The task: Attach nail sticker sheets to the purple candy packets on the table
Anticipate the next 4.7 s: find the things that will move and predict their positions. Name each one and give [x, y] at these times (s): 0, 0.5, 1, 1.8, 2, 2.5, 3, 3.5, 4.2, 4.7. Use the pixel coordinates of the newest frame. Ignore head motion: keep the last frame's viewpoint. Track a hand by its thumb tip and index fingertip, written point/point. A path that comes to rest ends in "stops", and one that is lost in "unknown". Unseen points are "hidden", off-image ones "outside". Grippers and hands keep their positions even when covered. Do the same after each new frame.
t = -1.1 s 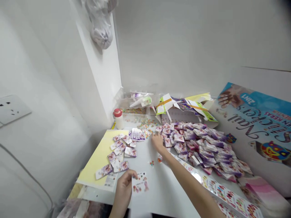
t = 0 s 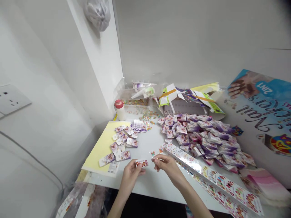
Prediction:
nail sticker strip: [142, 163] [151, 162] [154, 158] [151, 164] hidden hidden hidden hidden hidden hidden
small purple candy box: [124, 156] [132, 156] [140, 157] [150, 167] [148, 167] [155, 172] [158, 173] [156, 175] [185, 127] hidden
left hand: [143, 163]/[142, 161] [130, 162]/[131, 151] [142, 162]/[140, 151] [155, 171]/[154, 166] [155, 167]/[152, 164] [157, 171]/[155, 162] [159, 173]/[158, 169] [156, 170]/[151, 163] [156, 171]/[148, 155] [151, 169]/[146, 156]
right hand: [153, 159]/[152, 162] [151, 159]/[151, 155] [157, 157]/[155, 157] [154, 160]/[150, 160] [152, 161]/[150, 167] [159, 165]/[156, 169] [162, 169]/[162, 168] [158, 169]/[159, 169] [186, 130]/[183, 128] [192, 166]/[187, 167]

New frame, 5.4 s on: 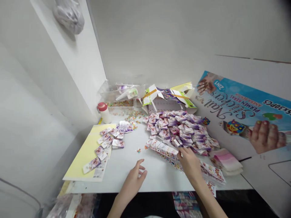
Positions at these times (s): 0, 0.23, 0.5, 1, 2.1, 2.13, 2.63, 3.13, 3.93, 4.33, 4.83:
nail sticker strip: [184, 159] [188, 144] [172, 143] [143, 159] [116, 142] [117, 141] hidden hidden [129, 177] [121, 149] [128, 166]
left hand: [145, 170]/[144, 161] [155, 171]/[155, 159] [170, 163]/[169, 152] [138, 146]/[140, 145] [125, 155]/[125, 156] [125, 155]/[125, 156] unknown
right hand: [180, 152]/[177, 151] [191, 151]/[186, 147] [178, 152]/[176, 149] [154, 152]/[146, 155] [135, 116]/[137, 114] [135, 116]/[137, 114] unknown

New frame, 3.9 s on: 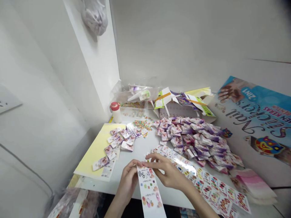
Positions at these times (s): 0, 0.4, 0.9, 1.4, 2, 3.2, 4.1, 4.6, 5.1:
nail sticker strip: [150, 193] [139, 157] [146, 178] [135, 171] [141, 164] [146, 161] [145, 163] hidden hidden
small purple candy box: [100, 163] [100, 163] [100, 163] [100, 163] [100, 163] [136, 170] [143, 167] [146, 169] [151, 174]
left hand: [142, 167]/[141, 167] [142, 167]/[144, 165] [140, 169]/[137, 168] [134, 167]/[133, 169] [138, 163]/[140, 163] [140, 174]/[137, 160] [145, 167]/[143, 162] [147, 168]/[147, 163] [151, 173]/[151, 166]
right hand: [154, 167]/[142, 166] [148, 168]/[144, 169] [147, 162]/[140, 162] [148, 157]/[146, 156] [141, 166]/[138, 160] [146, 160]/[146, 157] [147, 161]/[145, 167] [153, 163]/[149, 165] [154, 167]/[151, 161]

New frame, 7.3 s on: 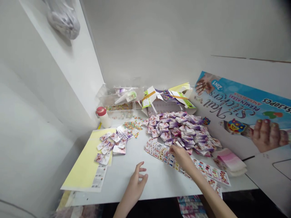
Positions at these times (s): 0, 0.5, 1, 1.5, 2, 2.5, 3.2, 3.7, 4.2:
nail sticker strip: [180, 163] [156, 162] [148, 183] [144, 181] [136, 163] [132, 193] [131, 159] [129, 159] [133, 173]
bunch of nail sticker strips: [193, 163] [193, 163] [193, 163] [187, 164] [184, 163] [185, 160] stops
left hand: [146, 173]/[143, 163] [159, 166]/[161, 167] [145, 170]/[147, 168] [135, 177]/[134, 164] [136, 171]/[135, 169] [136, 176]/[135, 178] [132, 165]/[134, 169] [132, 166]/[133, 162] [131, 169]/[131, 171]
right hand: [174, 151]/[171, 152] [159, 158]/[156, 157] [149, 166]/[147, 168] [158, 156]/[156, 148] [168, 152]/[164, 151] [174, 142]/[167, 139] [144, 153]/[141, 153] [133, 168]/[135, 167] [137, 163]/[132, 168]

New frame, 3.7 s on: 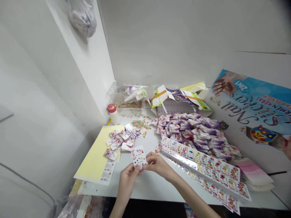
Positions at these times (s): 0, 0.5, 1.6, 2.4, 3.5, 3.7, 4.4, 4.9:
nail sticker strip: [139, 158] [143, 173] [147, 160] [145, 163] [147, 161] hidden hidden hidden
small purple candy box: [127, 147] [127, 147] [127, 147] [137, 164] [146, 168] [145, 168] [146, 170] [146, 173]
left hand: [141, 165]/[141, 162] [141, 168]/[140, 170] [135, 155]/[135, 151] [141, 165]/[137, 155] [149, 165]/[148, 162] [147, 164]/[147, 160] [151, 170]/[150, 164] [150, 171]/[149, 165]
right hand: [143, 167]/[144, 166] [146, 163]/[141, 167] [146, 160]/[145, 152] [146, 163]/[143, 160] [148, 158]/[146, 159] [147, 165]/[145, 159] [151, 161]/[149, 162] [150, 164]/[147, 168]

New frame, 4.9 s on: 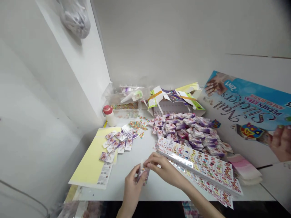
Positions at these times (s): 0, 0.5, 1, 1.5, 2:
small purple candy box: [143, 174] [146, 174] [148, 175] stops
left hand: [147, 171]/[146, 166] [149, 174]/[148, 168] [152, 176]/[152, 168] [151, 174]/[148, 163] [151, 173]/[147, 168]
right hand: [147, 164]/[144, 169] [149, 166]/[148, 167] [151, 167]/[151, 168] [152, 166]/[150, 164] [151, 167]/[150, 168]

